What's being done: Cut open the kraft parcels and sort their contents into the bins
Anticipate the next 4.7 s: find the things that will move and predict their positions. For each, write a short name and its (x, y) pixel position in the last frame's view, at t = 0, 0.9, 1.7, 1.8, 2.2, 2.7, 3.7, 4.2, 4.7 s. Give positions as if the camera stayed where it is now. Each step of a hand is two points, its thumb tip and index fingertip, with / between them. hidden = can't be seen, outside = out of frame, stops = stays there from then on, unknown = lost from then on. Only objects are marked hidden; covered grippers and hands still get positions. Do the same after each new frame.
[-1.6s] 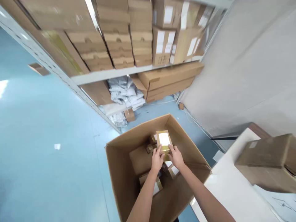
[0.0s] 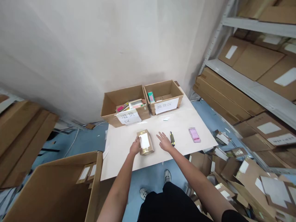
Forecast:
black and yellow utility knife: (173, 139) (169, 137) (151, 141) (151, 142) (159, 153) (148, 138) (152, 137) (155, 136) (157, 139)
left hand: (141, 149)/(141, 137) (148, 149)/(144, 137) (148, 149)/(145, 138) (148, 149)/(145, 137) (149, 149)/(146, 137) (149, 149)/(146, 137) (149, 146)/(146, 139) (144, 143)/(144, 137) (144, 143)/(144, 137)
right hand: (161, 144)/(156, 135) (169, 141)/(169, 138) (148, 148)/(149, 138) (149, 148)/(151, 141) (162, 159)/(159, 153) (149, 141)/(148, 135) unknown

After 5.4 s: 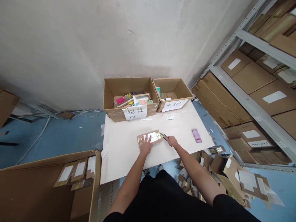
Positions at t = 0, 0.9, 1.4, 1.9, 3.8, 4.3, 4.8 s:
black and yellow utility knife: (166, 138) (159, 128) (161, 134) (165, 143) (163, 142) (156, 143) (144, 132)
left hand: (152, 143)/(151, 135) (144, 145)/(144, 142) (148, 148)/(146, 138) (149, 146)/(148, 138) (150, 143)/(146, 139) (142, 145)/(135, 138) (147, 145)/(141, 134)
right hand: (164, 136)/(167, 143) (155, 130)/(160, 131) (157, 137)/(162, 138) (161, 137)/(164, 141) (162, 135)/(161, 139) (153, 138)/(154, 141) (143, 133)/(144, 133)

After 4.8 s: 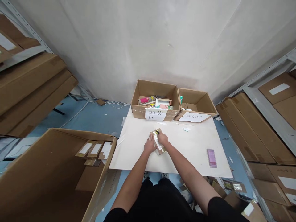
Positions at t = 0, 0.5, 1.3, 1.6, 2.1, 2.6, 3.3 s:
black and yellow utility knife: (158, 133) (163, 135) (172, 137) (176, 153) (176, 152) (173, 154) (171, 155)
left hand: (157, 147)/(154, 135) (157, 147)/(154, 135) (160, 148)/(157, 139) (160, 145)/(161, 138) (161, 144)/(161, 137) (160, 142)/(159, 134) (160, 149)/(166, 142)

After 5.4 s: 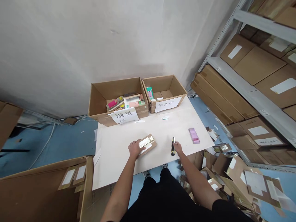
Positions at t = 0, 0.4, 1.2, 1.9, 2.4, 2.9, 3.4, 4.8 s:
small kraft parcel with white label: (146, 145) (152, 145) (156, 144) (159, 143) (159, 142) (158, 137) (160, 137) (125, 148)
black and yellow utility knife: (173, 147) (175, 139) stops
clear plastic wrap: hidden hidden (163, 145) (163, 145) (163, 145) (158, 138) (159, 137) (161, 136)
left hand: (144, 147)/(140, 140) (151, 145)/(143, 143) (149, 147)/(143, 146) (162, 149)/(161, 151) (163, 158)/(162, 156) (162, 153)/(162, 153) (163, 153)/(163, 153) (156, 147)/(157, 140)
right hand: (173, 142)/(173, 143) (161, 141)/(165, 136) (162, 140)/(162, 132) (164, 139)/(158, 130) (163, 136)/(160, 127) (161, 150)/(153, 140) (159, 144)/(154, 137) (166, 148)/(161, 141)

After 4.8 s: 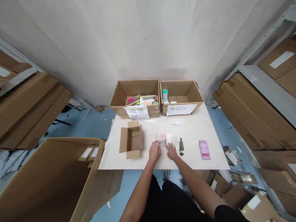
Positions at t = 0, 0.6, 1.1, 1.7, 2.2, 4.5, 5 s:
small orange printed packet: (162, 139) (162, 141) (162, 140) (163, 125) (165, 123) hidden hidden
clear plastic wrap: (166, 139) (157, 141) (159, 140) stops
left hand: (158, 148)/(161, 142) (148, 153)/(145, 147) (162, 144)/(161, 145) (158, 131)/(157, 122) (168, 133)/(165, 122) unknown
right hand: (169, 153)/(166, 145) (167, 151)/(166, 142) (167, 154)/(164, 145) (170, 129)/(169, 124) (170, 137)/(166, 124) (165, 134)/(164, 130) (169, 145)/(167, 140)

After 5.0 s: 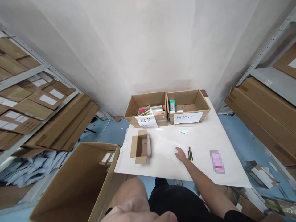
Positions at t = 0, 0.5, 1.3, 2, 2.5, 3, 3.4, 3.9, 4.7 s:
small kraft parcel with white label: (141, 147) (141, 147) (141, 147) (144, 145) (162, 136) (264, 195) outside outside hidden
clear plastic wrap: (169, 149) (173, 154) (158, 143) (146, 147) (163, 140) (246, 192) outside hidden hidden
right hand: (177, 154)/(176, 149) (179, 158)/(177, 152) (154, 145)/(156, 144) (143, 155)/(144, 151) (165, 156)/(164, 151) outside outside outside (153, 169)/(153, 158)

